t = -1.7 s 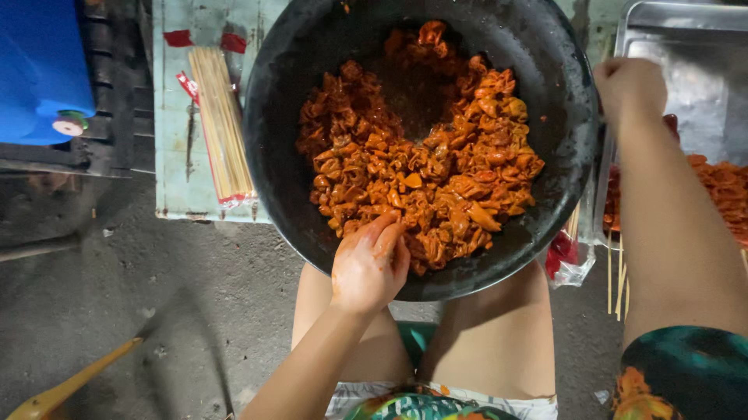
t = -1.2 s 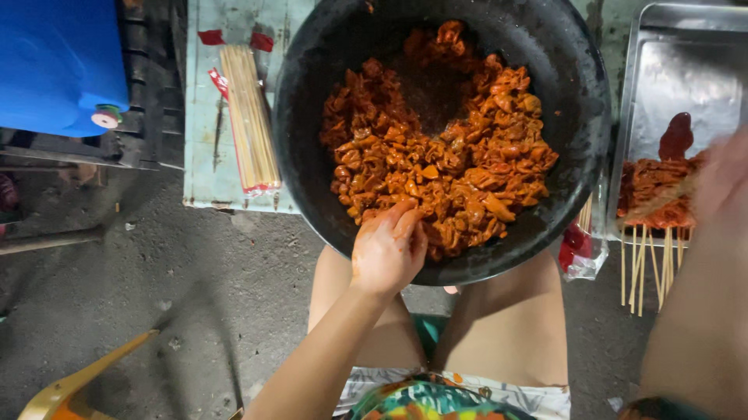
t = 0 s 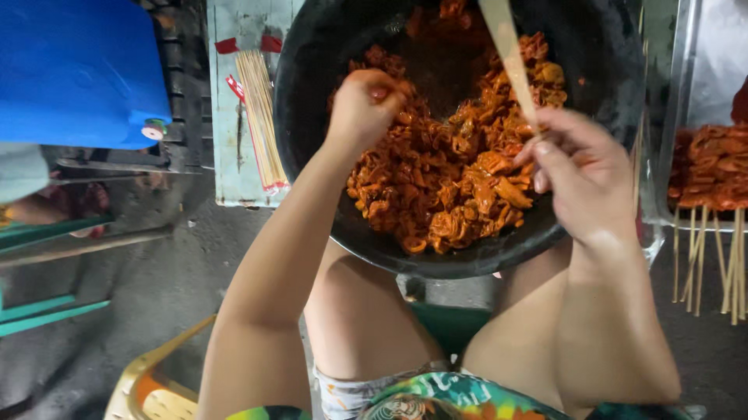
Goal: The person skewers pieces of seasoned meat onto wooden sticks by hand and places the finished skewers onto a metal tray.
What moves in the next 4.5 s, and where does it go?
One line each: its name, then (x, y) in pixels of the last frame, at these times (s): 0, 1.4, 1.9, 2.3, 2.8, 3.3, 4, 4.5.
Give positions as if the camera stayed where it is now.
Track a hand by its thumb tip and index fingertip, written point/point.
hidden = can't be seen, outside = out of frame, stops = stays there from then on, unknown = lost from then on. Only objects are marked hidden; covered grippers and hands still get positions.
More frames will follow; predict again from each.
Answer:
wooden skewer: (512, 64) (464, 95) (451, 108) (442, 119) (445, 118) (435, 106) (517, 53) (519, 62)
orange seasoned meat piece: hidden hidden (384, 80) (374, 78) (389, 78) (457, 118) (529, 70) (530, 79)
left hand: (397, 100)/(393, 93) (400, 100)/(398, 89) (370, 80)/(376, 67) (363, 79)/(360, 64) (377, 78)/(380, 67) (446, 122)/(449, 98) (471, 68)/(472, 62) (400, 55)/(396, 37)
right hand: (539, 145)/(533, 119) (511, 142)/(504, 128) (505, 144)/(499, 133) (495, 150)/(489, 140) (490, 149)/(489, 139) (483, 143)/(482, 135) (547, 110)/(547, 100) (547, 121)/(549, 110)

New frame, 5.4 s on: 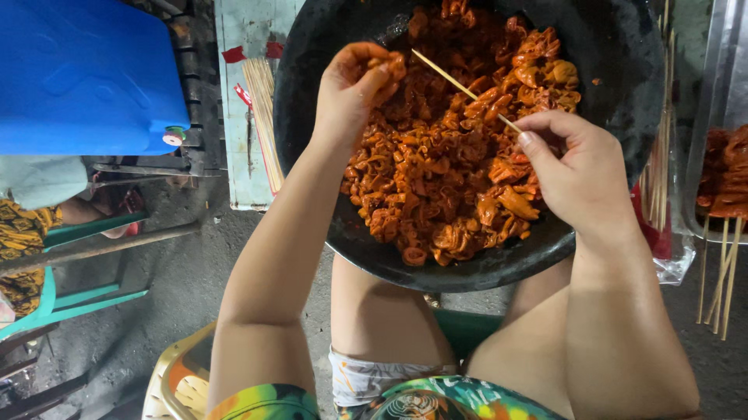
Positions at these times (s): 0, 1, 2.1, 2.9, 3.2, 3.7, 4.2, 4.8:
wooden skewer: (470, 94) (465, 97) (460, 102) (492, 75) stops
orange seasoned meat piece: (487, 106) (481, 109) (479, 115) (510, 92) stops
orange seasoned meat piece: (392, 66) (394, 70) (471, 106) (491, 79) stops
left hand: (386, 66)/(385, 54) (382, 65)/(390, 56) (438, 87)/(449, 58) (409, 92)/(405, 74) (418, 66)/(417, 49) (379, 50)/(377, 43) (405, 57)/(409, 38) (398, 114)/(395, 106)
right hand: (521, 138)/(517, 127) (519, 136)/(515, 126) (510, 140)/(507, 130) (541, 126)/(539, 114) (543, 125)/(539, 112) (544, 126)/(542, 113) (543, 129)/(541, 118) (545, 130)/(541, 120)

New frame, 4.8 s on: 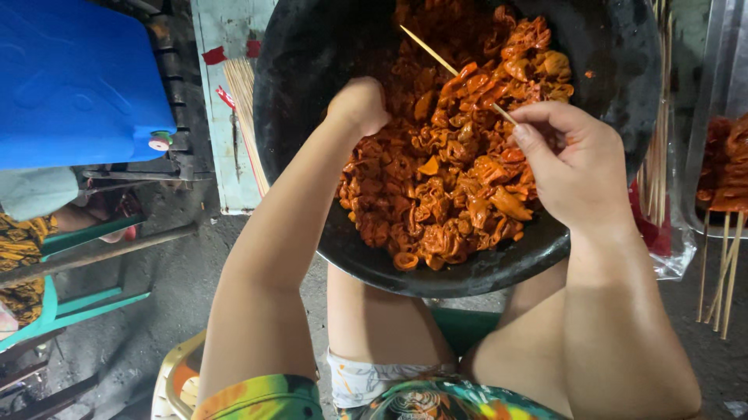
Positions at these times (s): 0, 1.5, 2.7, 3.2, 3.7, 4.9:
wooden skewer: (460, 77) (438, 104) (433, 102) (426, 101) (420, 80) (451, 73)
orange seasoned meat piece: (483, 94) (462, 116) (456, 116) (449, 116) (443, 98) (474, 92)
orange seasoned meat piece: (463, 81) (445, 101) (443, 106) (439, 106) (430, 87) (458, 79)
orange seasoned meat piece: hidden (372, 70) (426, 94) (422, 93) (412, 72) (442, 63)
left hand: (378, 114)/(375, 106) (360, 66)/(368, 56) (410, 96)/(405, 58) (427, 95)/(426, 77) (365, 96)/(357, 61) (368, 58)/(373, 40)
right hand: (517, 131)/(513, 120) (498, 140)/(493, 123) (490, 143)/(482, 125) (481, 141)/(477, 131) (479, 129)/(480, 123) (509, 123)/(507, 116)

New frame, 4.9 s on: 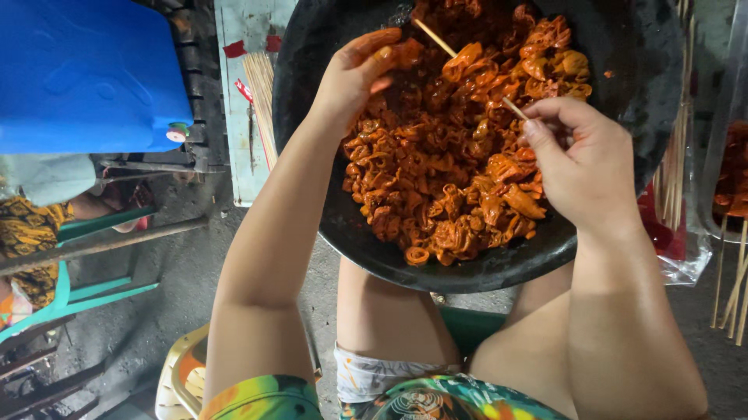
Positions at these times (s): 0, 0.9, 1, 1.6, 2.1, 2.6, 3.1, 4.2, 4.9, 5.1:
wooden skewer: (472, 71) (466, 81) (465, 85) (455, 94) (450, 98) (451, 97) (452, 97) (463, 83) (464, 87) (469, 85)
orange seasoned meat piece: (494, 91) (487, 97) (486, 100) (476, 108) (474, 112) (474, 109) (473, 110) (486, 101) stops
orange seasoned meat piece: (479, 77) (472, 84) (471, 88) (461, 96) (459, 102) (458, 99) (458, 100) (473, 89) stops
orange seasoned meat piece: (464, 61) (455, 70) (453, 76) (442, 84) (439, 90) (437, 87) (437, 87) (456, 75) stops
orange seasoned meat piece: (403, 54) (389, 69) (390, 72) (386, 66) (382, 64) (388, 64) (390, 56) (440, 67) (441, 70) (447, 68)
orange seasoned meat piece: hidden hidden hidden hidden hidden hidden hidden hidden (375, 63) (392, 56)
left hand: (388, 54)/(393, 36) (383, 63)/(384, 54) (382, 63)/(390, 55) (377, 65)/(385, 52) (367, 54)/(369, 48) (377, 58)/(382, 51) (357, 59)/(370, 39) (377, 103)/(384, 94) (384, 64)/(381, 48) (390, 71)/(385, 47)
right hand: (528, 123)/(527, 116) (523, 128)/(521, 121) (523, 130)/(519, 121) (514, 133)/(512, 121) (512, 138)/(509, 124) (510, 137)/(508, 121) (511, 133)/(509, 120) (523, 131)/(522, 122) stops

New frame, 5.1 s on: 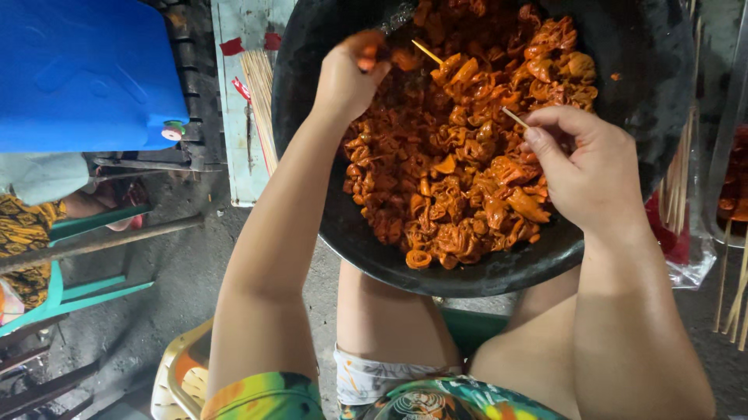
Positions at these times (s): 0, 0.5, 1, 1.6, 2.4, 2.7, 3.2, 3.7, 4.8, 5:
wooden skewer: (471, 85) (472, 78) (459, 94) (452, 100) (450, 97) (453, 98) (456, 95) (456, 89) (483, 105) (485, 155)
orange seasoned meat piece: (493, 102) (495, 96) (483, 110) (477, 117) (471, 112) (471, 113) (475, 111) (477, 107) (500, 127) (503, 176)
orange seasoned meat piece: (480, 90) (483, 84) (468, 97) (463, 104) (458, 100) (460, 102) (463, 100) (464, 96) (488, 111) (490, 162)
orange seasoned meat piece: (464, 75) (466, 67) (453, 84) (447, 91) (442, 85) (444, 84) (449, 79) (449, 76) (475, 92) (475, 147)
orange seasoned meat piece: (449, 68) (450, 59) (438, 78) (432, 85) (426, 79) (430, 77) (437, 70) (432, 65) (459, 70) (460, 129)
orange seasoned meat piece: (392, 55) (394, 60) (387, 51) (389, 55) (405, 59) (416, 64) (411, 58) (413, 47) (449, 48) (448, 112)
left hand: (390, 70)/(384, 45) (394, 65)/(395, 52) (376, 57)/(376, 37) (378, 53)/(373, 41) (380, 56)/(387, 51) (397, 63)/(403, 50) (422, 68)/(423, 44) (457, 88)/(457, 62) (393, 205)/(388, 193) (406, 201)/(398, 185)
right hand: (529, 133)/(530, 123) (531, 130)/(529, 119) (520, 137)/(516, 129) (516, 143)/(512, 131) (507, 141)/(504, 133) (505, 142)/(501, 133) (508, 143)/(502, 131) (508, 140)/(503, 132) (521, 163)/(520, 156) (531, 209)/(533, 201)

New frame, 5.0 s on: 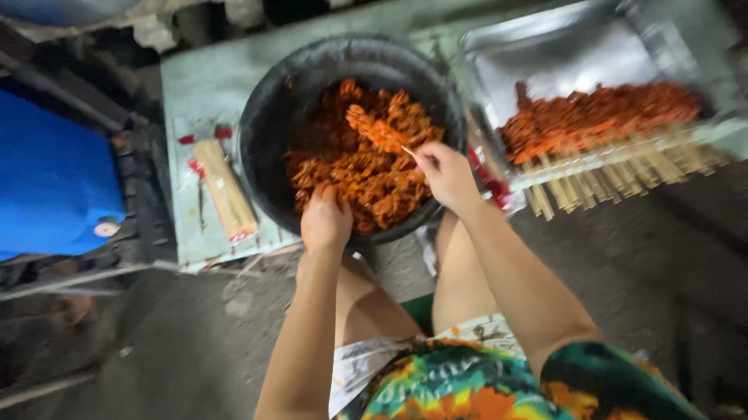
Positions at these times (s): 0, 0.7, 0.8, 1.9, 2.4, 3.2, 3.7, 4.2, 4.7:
wooden skewer: (383, 134) (655, 113) (652, 124) hidden hidden hidden hidden hidden hidden
wooden skewer: hidden hidden hidden hidden (503, 28) (491, 61) (433, 63) (443, 73) (421, 79)
left hand: (343, 197)/(334, 189) (345, 193)/(336, 188) (345, 192)/(337, 188) (360, 201)/(349, 191) (366, 199)/(360, 193) (361, 184)/(355, 176) (348, 145)/(315, 132) (372, 200)/(370, 187) (335, 169)/(328, 157)
right hand: (417, 155)/(417, 154) (662, 124)/(669, 123) (645, 138)/(658, 138) (455, 79)/(460, 74) outside (483, 130)/(476, 126) (437, 113)/(433, 106) (441, 115)/(438, 110) (422, 119)/(419, 111)

